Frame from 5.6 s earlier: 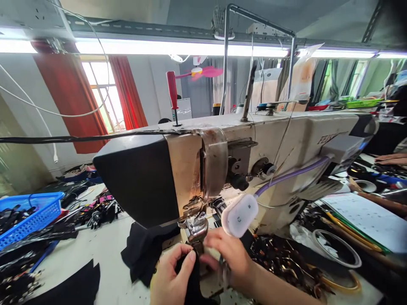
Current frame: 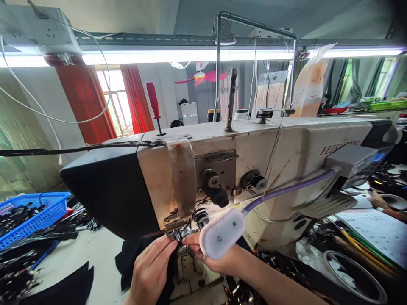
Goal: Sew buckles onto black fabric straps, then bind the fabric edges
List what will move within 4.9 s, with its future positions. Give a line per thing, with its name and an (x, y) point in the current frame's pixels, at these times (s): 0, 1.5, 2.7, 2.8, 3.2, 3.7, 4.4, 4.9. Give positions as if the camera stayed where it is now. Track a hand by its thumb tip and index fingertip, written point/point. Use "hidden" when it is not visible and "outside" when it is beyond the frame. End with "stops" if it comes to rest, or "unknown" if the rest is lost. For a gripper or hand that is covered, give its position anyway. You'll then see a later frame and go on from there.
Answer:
black fabric piece: (169, 275) (165, 301) outside outside outside outside outside outside
thread snips: (205, 257) outside outside outside outside outside (215, 303) outside
left hand: (165, 250)/(177, 244) (169, 258)/(170, 256) outside outside (179, 299)/outside outside (174, 291)/(176, 287) outside
right hand: (195, 251)/(186, 249) outside/(225, 291) outside outside outside outside (191, 298)/outside outside

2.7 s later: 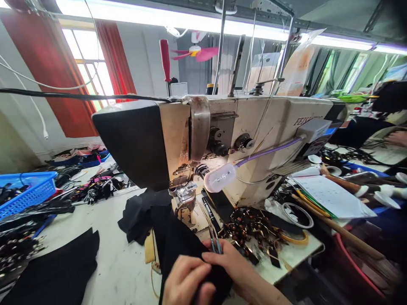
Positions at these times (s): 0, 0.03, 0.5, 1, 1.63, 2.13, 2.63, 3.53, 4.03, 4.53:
black fabric piece: (183, 250) (185, 251) (198, 274) (194, 270) (191, 250) (185, 262) (186, 263) (170, 265) (183, 274) (186, 280)
thread snips: (215, 242) (216, 242) (218, 244) (215, 244) (210, 232) (211, 253) (204, 253) (217, 248) (204, 246) (192, 251)
left hand: (210, 280)/(213, 264) (203, 269)/(208, 254) (183, 233)/(186, 243) (180, 244)/(181, 244) (179, 229)/(180, 228) (175, 260)/(183, 266) (177, 258)/(185, 262) unknown
right hand: (201, 254)/(203, 247) (201, 255)/(203, 247) (204, 248)/(204, 252) (200, 243)/(199, 253) (193, 230)/(194, 240) (203, 245)/(192, 243) (206, 254)/(201, 240) (201, 248)/(192, 247) (189, 247)/(189, 242) (196, 255)/(190, 241)

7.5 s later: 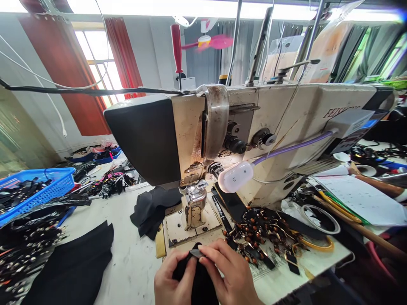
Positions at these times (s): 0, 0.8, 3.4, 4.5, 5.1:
black fabric piece: (200, 284) (196, 269) (183, 213) (184, 210) (186, 238)
thread snips: (200, 254) (216, 256) hidden hidden (218, 200)
left hand: (195, 256)/(194, 259) (190, 258)/(190, 255) (180, 194)/(179, 197) (182, 179)/(183, 178) (181, 202)/(180, 208)
right hand: (206, 260)/(198, 250) (200, 249)/(191, 255) unknown

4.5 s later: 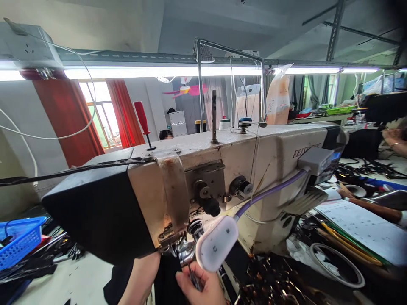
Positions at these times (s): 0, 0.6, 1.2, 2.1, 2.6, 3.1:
black fabric piece: (168, 280) outside outside outside outside outside
thread snips: hidden (207, 261) outside (226, 249) hidden hidden
left hand: (166, 230)/(168, 227) (161, 271)/(162, 278) (180, 301)/(177, 297) unknown

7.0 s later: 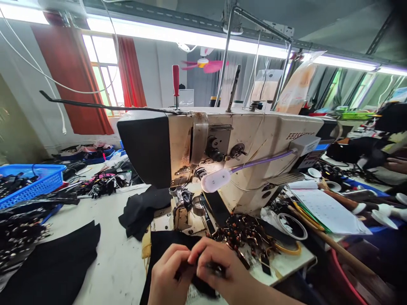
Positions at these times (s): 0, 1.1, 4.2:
thread snips: (216, 269) (220, 249) (196, 197)
left hand: (192, 260)/(195, 262) (188, 253)/(193, 253) unknown
right hand: (198, 263)/(201, 269) (207, 253)/(208, 265) (187, 198)/(184, 197)

